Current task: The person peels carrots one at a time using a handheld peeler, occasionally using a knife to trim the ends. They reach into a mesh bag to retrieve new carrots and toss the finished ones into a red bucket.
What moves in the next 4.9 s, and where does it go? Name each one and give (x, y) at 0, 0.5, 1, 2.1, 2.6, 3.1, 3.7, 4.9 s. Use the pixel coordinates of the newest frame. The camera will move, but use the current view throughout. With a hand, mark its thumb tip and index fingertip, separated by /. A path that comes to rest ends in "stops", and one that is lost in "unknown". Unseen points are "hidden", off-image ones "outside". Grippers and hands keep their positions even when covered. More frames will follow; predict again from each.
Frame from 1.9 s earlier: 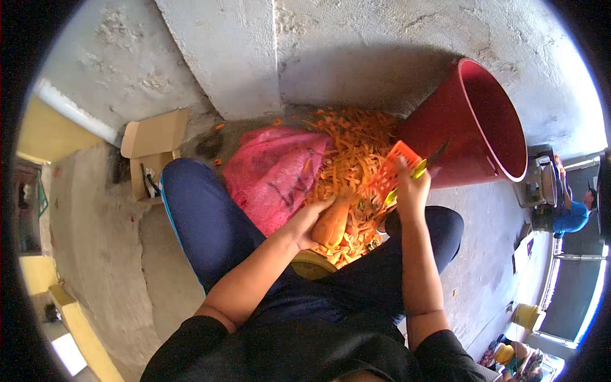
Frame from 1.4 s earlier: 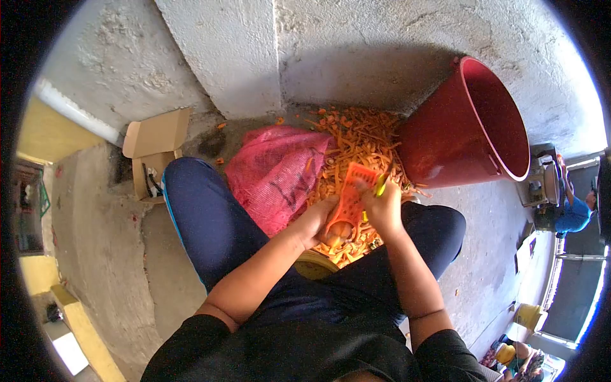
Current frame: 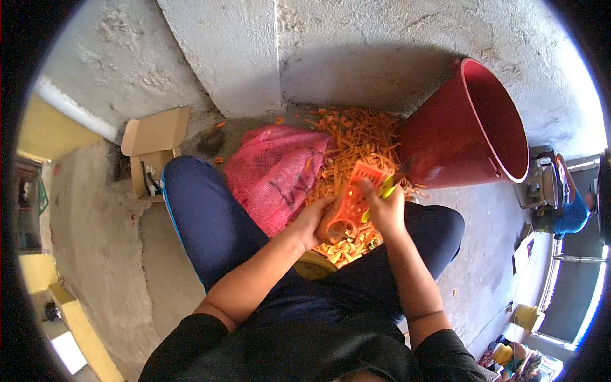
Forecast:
orange carrot: (334, 227) (340, 226) (332, 231) (339, 227) (331, 214) (340, 228) (325, 198) (334, 208)
orange plastic peeler-grater: (355, 199) (389, 169) (347, 204) (389, 171) (367, 199) (386, 174) (373, 225) (366, 229)
knife with yellow-green handle: (388, 186) (415, 162) (378, 193) (417, 165) (400, 185) (416, 166) (365, 199) (358, 203)
left hand: (336, 198)/(349, 202) (340, 204)/(353, 210) (336, 198)/(351, 203) (342, 203)/(356, 214) (341, 198)/(347, 197) (341, 203)/(355, 216) (336, 208)/(325, 196) (344, 219)/(339, 205)
right hand: (362, 181)/(363, 177) (399, 153)/(400, 152) (351, 188)/(351, 183) (401, 154)/(401, 154) (371, 181)/(371, 176) (396, 157)/(395, 158) (356, 210)/(356, 199) (349, 207)/(355, 202)

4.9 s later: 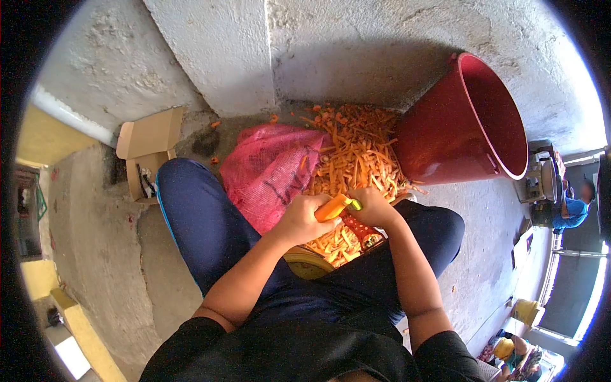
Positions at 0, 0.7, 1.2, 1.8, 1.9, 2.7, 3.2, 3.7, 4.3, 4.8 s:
orange carrot: (327, 210) (352, 247) (333, 195) (317, 183) (319, 184) (325, 189) (329, 193) (330, 192) (342, 203) (326, 145)
orange plastic peeler-grater: (361, 229) (355, 225) (350, 222) (349, 224) (348, 226) (346, 230) (347, 233) (346, 230) (345, 238) (373, 195)
knife with yellow-green handle: (353, 203) (327, 207) (354, 174) (348, 194) (346, 194) (348, 199) (349, 200) (349, 196) (373, 185) (389, 177)
left hand: (337, 221)/(333, 207) (361, 255)/(365, 240) (333, 206)/(332, 185) (320, 196)/(316, 180) (322, 197)/(317, 180) (319, 199)/(317, 183) (321, 202)/(320, 190) (328, 197)/(323, 188) (345, 219)/(345, 196) (341, 150)/(336, 141)
right hand: (344, 207)/(350, 202) (325, 218)/(331, 213) (339, 189)/(331, 184) (343, 199)/(346, 199) (339, 199)/(344, 199) (341, 200)/(349, 205) (342, 205)/(347, 206) (343, 200)/(348, 202) (332, 213)/(333, 210) (378, 175)/(377, 182)

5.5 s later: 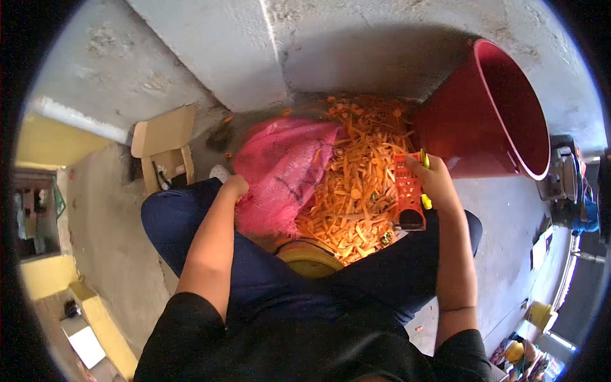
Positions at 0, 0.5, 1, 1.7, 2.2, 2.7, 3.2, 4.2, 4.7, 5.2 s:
orange plastic peeler-grater: (408, 189) (389, 161) (375, 151) (366, 150) (364, 148) (362, 148) (367, 150) (407, 171) (400, 167) (372, 156)
knife with yellow-green handle: (425, 160) (399, 137) (382, 127) (370, 125) (370, 125) (369, 128) (373, 130) (427, 148) (435, 163) (407, 153)
pink mesh bag: (281, 173) (282, 171) (291, 167) (287, 174) (284, 168) (284, 163) (282, 159) (275, 164) stops
carrot with green stem stubs: hidden hidden hidden hidden hidden hidden hidden (301, 202) (337, 193) (331, 189)
left hand: (245, 191)/(244, 194) (287, 200)/(287, 202) (344, 197)/(345, 197) (311, 206)/(310, 204) (281, 189)/(278, 187) (272, 183)/(270, 181) (268, 176)/(265, 173) (281, 204)/(307, 201) (326, 177)/(342, 189) (321, 165)/(343, 178)
right hand: (409, 160)/(406, 166) (387, 136)/(396, 144) (370, 127)/(380, 133) (360, 127)/(366, 131) (359, 125)/(368, 132) (359, 132)/(365, 133) (364, 133)/(370, 135) (411, 143)/(402, 145) (410, 151)/(410, 145) (385, 139)/(384, 137)

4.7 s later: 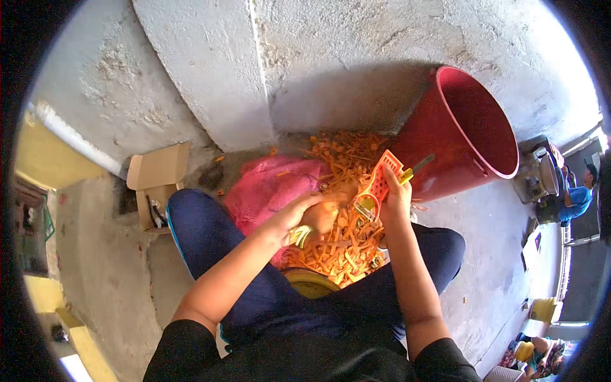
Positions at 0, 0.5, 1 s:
orange plastic peeler-grater: (378, 182) (354, 176) (374, 164)
knife with yellow-green handle: (407, 175) (383, 170) (394, 164)
right hand: (385, 168)/(384, 164) (364, 161)/(363, 160) (380, 155)/(385, 154)

